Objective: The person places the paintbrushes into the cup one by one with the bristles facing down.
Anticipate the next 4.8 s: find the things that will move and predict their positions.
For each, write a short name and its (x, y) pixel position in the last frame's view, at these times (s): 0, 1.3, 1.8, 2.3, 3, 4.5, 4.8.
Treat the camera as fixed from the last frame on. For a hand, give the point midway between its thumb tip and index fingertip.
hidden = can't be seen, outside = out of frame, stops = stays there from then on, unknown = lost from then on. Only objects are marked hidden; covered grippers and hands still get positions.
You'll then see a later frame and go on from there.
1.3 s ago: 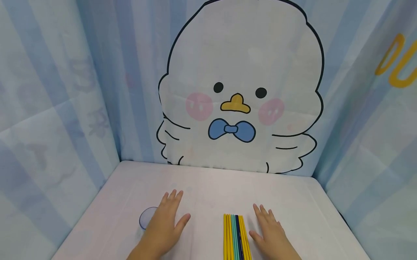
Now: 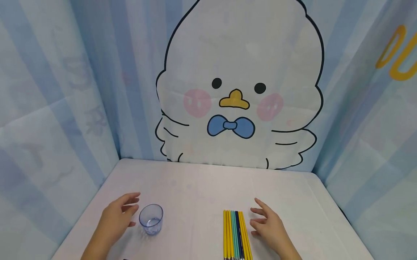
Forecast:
yellow paintbrush with thin dark tip: (248, 239) (248, 239) (248, 239) (250, 239) (252, 240) (239, 210) (233, 204)
left hand: (142, 198) (145, 207) stops
right hand: (253, 209) (247, 226) (248, 227) (249, 229) (249, 228) (239, 197) (234, 192)

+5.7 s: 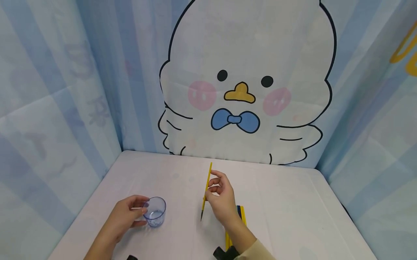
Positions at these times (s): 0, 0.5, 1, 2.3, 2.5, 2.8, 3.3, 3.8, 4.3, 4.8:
yellow paintbrush with thin dark tip: (206, 191) (189, 186) (176, 181) (147, 195) (145, 195) (141, 199) stops
right hand: (209, 181) (193, 175) (179, 170) (149, 187) (146, 188) (147, 188) (157, 186) (173, 189) (191, 193) (211, 193)

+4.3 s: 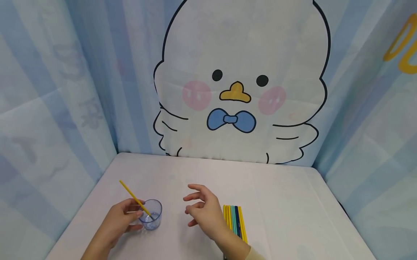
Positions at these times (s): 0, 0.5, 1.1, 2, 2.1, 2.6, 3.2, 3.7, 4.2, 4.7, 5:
yellow paintbrush with dark tip: (244, 233) (244, 233) (244, 233) (244, 233) (244, 233) (246, 237) (247, 236) (248, 236) (247, 234) (228, 222) (215, 215)
right hand: (187, 194) (207, 195) (225, 203) (245, 213) (246, 213) (245, 221) (246, 223) (246, 221) (244, 218) (227, 206) (216, 198)

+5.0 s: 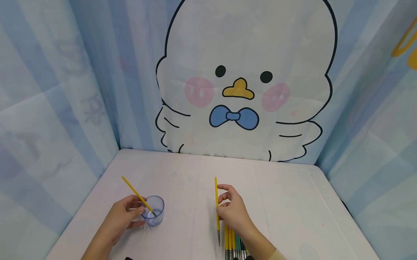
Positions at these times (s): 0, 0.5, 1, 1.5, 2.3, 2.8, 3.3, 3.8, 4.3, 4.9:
yellow paintbrush with dark tip: (218, 212) (198, 200) (182, 191) (170, 184) (162, 188) (156, 189) (143, 192) stops
right hand: (218, 196) (202, 185) (188, 178) (176, 171) (163, 176) (160, 180) (164, 181) (174, 181) (184, 181) (199, 187)

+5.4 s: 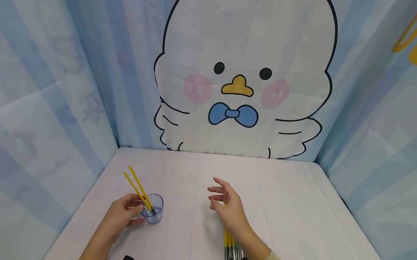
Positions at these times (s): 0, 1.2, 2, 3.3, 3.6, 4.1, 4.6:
yellow paintbrush with pale tip: (243, 230) (243, 230) (243, 230) (248, 233) (249, 234) (249, 229) (240, 219)
right hand: (213, 188) (246, 194) (247, 210) (247, 217) (246, 217) (248, 213) (240, 203)

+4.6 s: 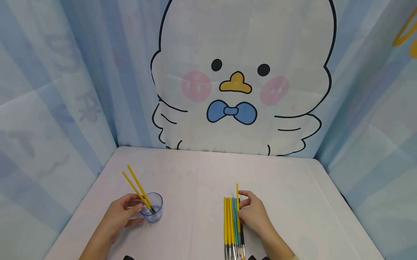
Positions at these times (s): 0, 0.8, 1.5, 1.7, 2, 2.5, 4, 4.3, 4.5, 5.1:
yellow paintbrush with pale tip: (238, 217) (225, 204) (204, 195) (198, 193) (190, 189) (177, 182) (157, 187) (144, 188) stops
right hand: (240, 201) (227, 187) (208, 180) (202, 178) (195, 175) (183, 169) (159, 177) (158, 180) (160, 180) (172, 177)

